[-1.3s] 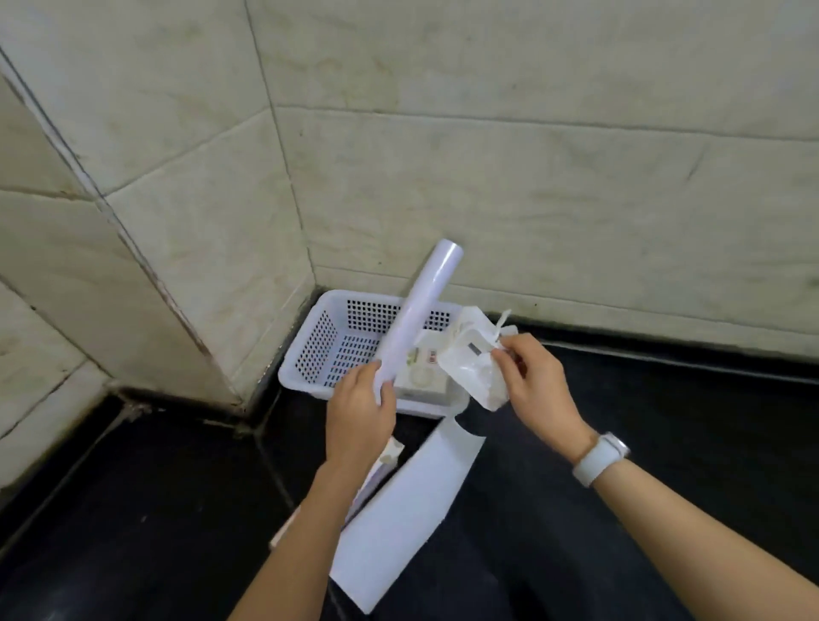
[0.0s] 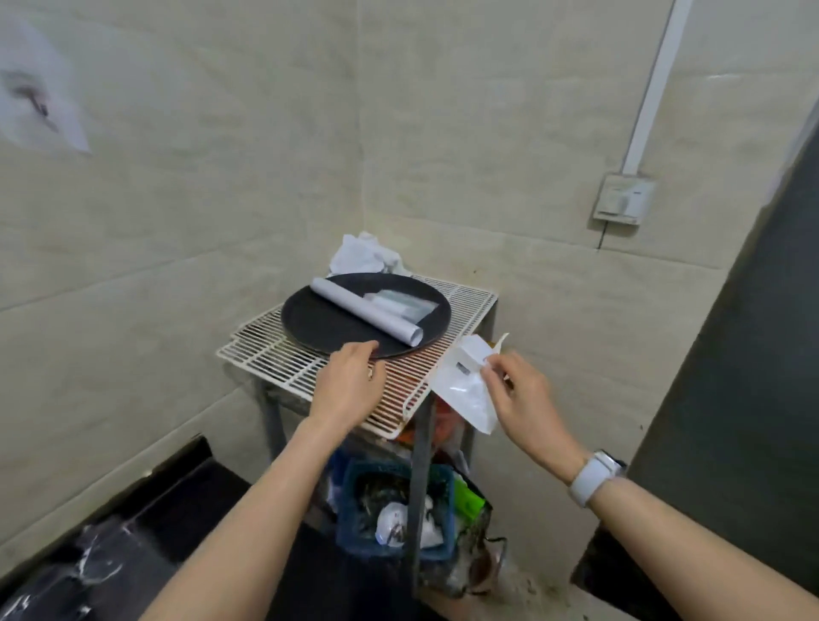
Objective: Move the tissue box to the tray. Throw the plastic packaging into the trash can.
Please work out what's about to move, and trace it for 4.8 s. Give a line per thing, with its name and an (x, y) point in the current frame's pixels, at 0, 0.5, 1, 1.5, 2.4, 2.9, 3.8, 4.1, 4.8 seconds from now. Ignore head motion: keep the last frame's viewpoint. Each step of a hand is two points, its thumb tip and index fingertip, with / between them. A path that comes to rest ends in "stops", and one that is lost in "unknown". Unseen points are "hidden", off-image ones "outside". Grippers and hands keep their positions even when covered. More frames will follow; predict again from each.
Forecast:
white tissue pack: (466, 382) (324, 306) (311, 330) (322, 313) (322, 313) (322, 313) hidden hidden hidden
clear plastic packaging: (90, 574) (90, 574) (90, 574) (90, 574) outside outside outside hidden outside
left hand: (379, 359)/(371, 339) (343, 354)/(300, 335) (334, 355)/(298, 339) (131, 508)/(118, 502) outside outside outside outside outside
right hand: (484, 365)/(482, 372) (355, 295)/(353, 296) (352, 307)/(338, 299) (190, 413)/(167, 405) outside (210, 618)/(219, 608) outside unknown

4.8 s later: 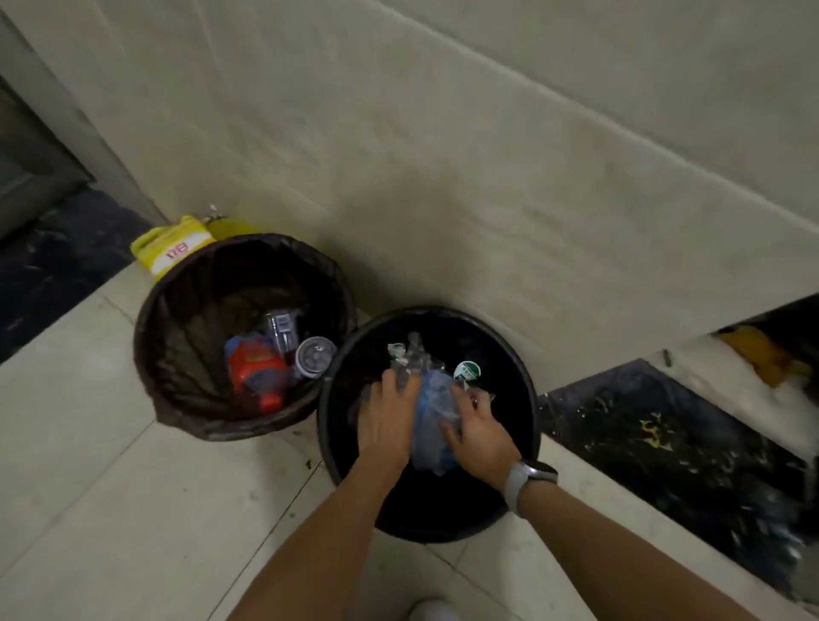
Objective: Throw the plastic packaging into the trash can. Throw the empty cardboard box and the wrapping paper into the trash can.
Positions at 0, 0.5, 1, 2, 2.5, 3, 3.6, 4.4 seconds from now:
clear plastic packaging: (429, 397) (422, 403) (436, 463) stops
left hand: (407, 408)/(409, 378) (389, 408)/(391, 381) unknown

